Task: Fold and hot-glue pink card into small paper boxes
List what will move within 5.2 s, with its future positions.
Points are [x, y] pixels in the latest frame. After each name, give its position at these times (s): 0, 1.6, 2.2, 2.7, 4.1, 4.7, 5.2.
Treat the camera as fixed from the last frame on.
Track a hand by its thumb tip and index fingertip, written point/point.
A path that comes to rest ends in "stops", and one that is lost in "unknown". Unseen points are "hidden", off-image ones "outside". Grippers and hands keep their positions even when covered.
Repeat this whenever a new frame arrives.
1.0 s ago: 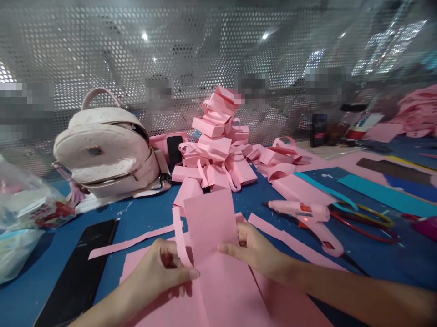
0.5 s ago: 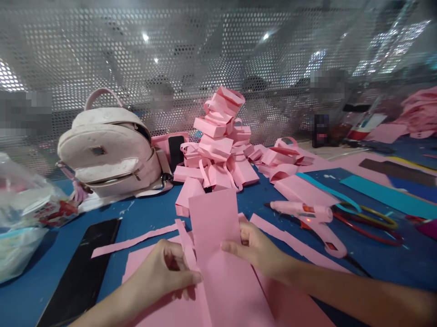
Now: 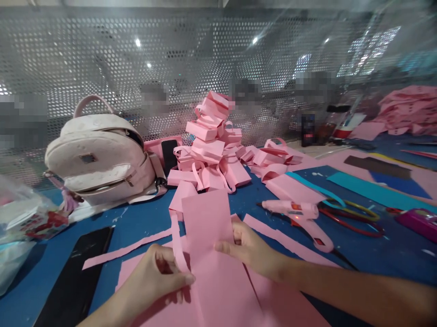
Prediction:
wide pink card panel: [216, 259] [216, 258] [215, 265] [183, 294] [202, 316] stops
narrow pink card strip: [182, 262] [183, 261] [185, 257] [234, 256] [222, 309] [220, 304] [220, 306]
left hand: [197, 278]/[185, 295] [199, 279]/[181, 288] [199, 268]/[188, 274] [171, 236]/[171, 249] [206, 284]/[201, 301] [205, 281]/[193, 291] [200, 281]/[204, 285]
right hand: [210, 251]/[206, 242] [210, 245]/[209, 241] [214, 243]/[203, 228] [215, 256]/[200, 239] [209, 286]/[217, 294] [205, 273]/[217, 276] [205, 279]/[215, 279]

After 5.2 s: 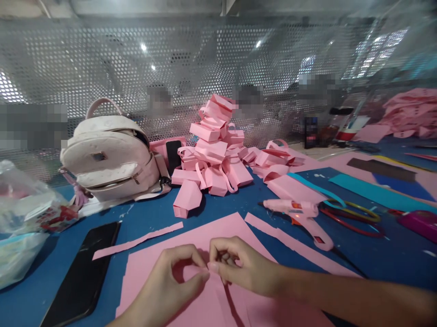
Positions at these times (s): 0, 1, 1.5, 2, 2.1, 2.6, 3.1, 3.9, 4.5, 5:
wide pink card panel: [205, 303] [203, 300] [205, 295] [205, 294] [204, 293] [204, 293] [200, 286] [200, 273] [189, 280] [190, 276]
narrow pink card strip: [223, 294] [232, 291] [233, 289] [231, 290] [226, 287] [228, 291] [223, 281] [227, 267] [218, 274] [217, 268]
left hand: [204, 272]/[207, 275] [204, 269]/[206, 267] [201, 265]/[204, 275] [202, 269]/[204, 277] [201, 268]/[204, 277] [205, 271]/[198, 275] [199, 261]/[199, 264] [189, 234]/[189, 223] [199, 247]/[195, 245] [196, 244]/[192, 240]
right hand: [208, 269]/[218, 270] [208, 267]/[218, 266] [209, 265]/[219, 263] [212, 264]/[222, 262] [212, 262]/[221, 261] [212, 265]/[220, 264] [209, 264]/[219, 262] [211, 245]/[226, 247] [207, 261]/[214, 258] [208, 257]/[214, 257]

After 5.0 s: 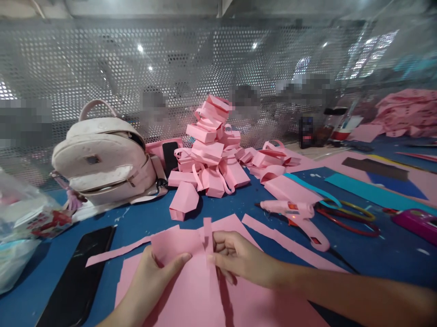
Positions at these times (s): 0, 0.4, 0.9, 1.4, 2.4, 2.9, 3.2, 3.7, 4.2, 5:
wide pink card panel: [185, 282] [185, 281] [185, 284] [185, 283] [185, 283] [184, 283] [184, 282] [189, 279] [142, 272] [136, 197]
narrow pink card strip: [213, 272] [215, 276] [215, 276] [215, 277] [213, 275] [214, 278] [214, 277] [218, 266] [218, 263] [208, 271]
left hand: [192, 248]/[188, 244] [191, 246]/[188, 247] [190, 245]/[189, 242] [189, 246]/[187, 243] [187, 244]/[184, 244] [186, 243]/[184, 246] [186, 240]/[183, 242] [190, 250]/[194, 252] [139, 233]/[139, 233] [189, 280]/[201, 234]
right hand: [203, 262]/[210, 261] [204, 261]/[212, 258] [202, 269]/[207, 261] [203, 271]/[210, 266] [205, 270]/[211, 269] [206, 271]/[212, 269] [203, 272]/[212, 268] [206, 242]/[219, 256] [208, 237]/[222, 258] [202, 281]/[209, 292]

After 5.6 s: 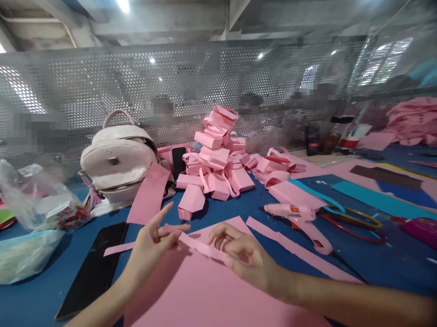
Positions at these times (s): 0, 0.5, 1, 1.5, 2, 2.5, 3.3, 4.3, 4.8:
narrow pink card strip: [205, 249] [208, 232] [206, 235] [224, 281] [221, 277] [207, 274] [213, 277] [214, 279] [217, 278]
left hand: [185, 225]/[177, 207] [193, 242]/[194, 236] [190, 245]/[192, 242] [208, 277]/[211, 281] [196, 270]/[201, 274] [198, 270]/[205, 275] [199, 276]/[205, 282] [197, 286]/[208, 277] [208, 293]/[213, 277]
right hand: [219, 257]/[242, 273] [224, 234]/[247, 249] [225, 237]/[248, 248] [222, 241]/[225, 283] [212, 247]/[212, 257] [218, 272]/[210, 278] [239, 274]/[225, 296] [223, 280]/[232, 278] [225, 275]/[231, 275]

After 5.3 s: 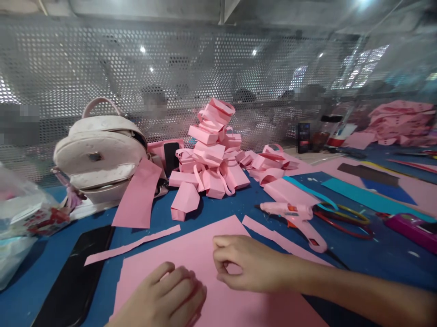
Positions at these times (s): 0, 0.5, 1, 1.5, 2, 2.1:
left hand: [203, 296]/[208, 285] [201, 293]/[209, 281] [200, 292]/[209, 282] [196, 311]/[205, 284] [183, 307]/[205, 285] [184, 305]/[203, 286]
right hand: [222, 278]/[228, 278] [222, 279]/[227, 278] [228, 278]/[233, 277] [231, 276]/[239, 299] [220, 266]/[223, 283] [210, 290]/[198, 287]

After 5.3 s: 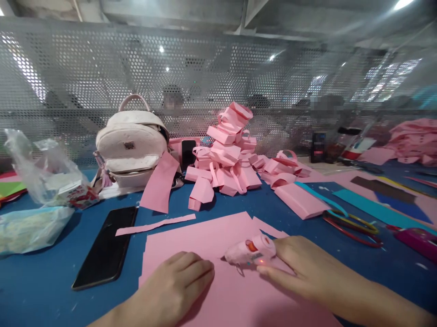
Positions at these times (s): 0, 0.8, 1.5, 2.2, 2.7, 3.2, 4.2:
pink hot glue gun: hidden [253, 250] [257, 249] [293, 217] [306, 217] stops

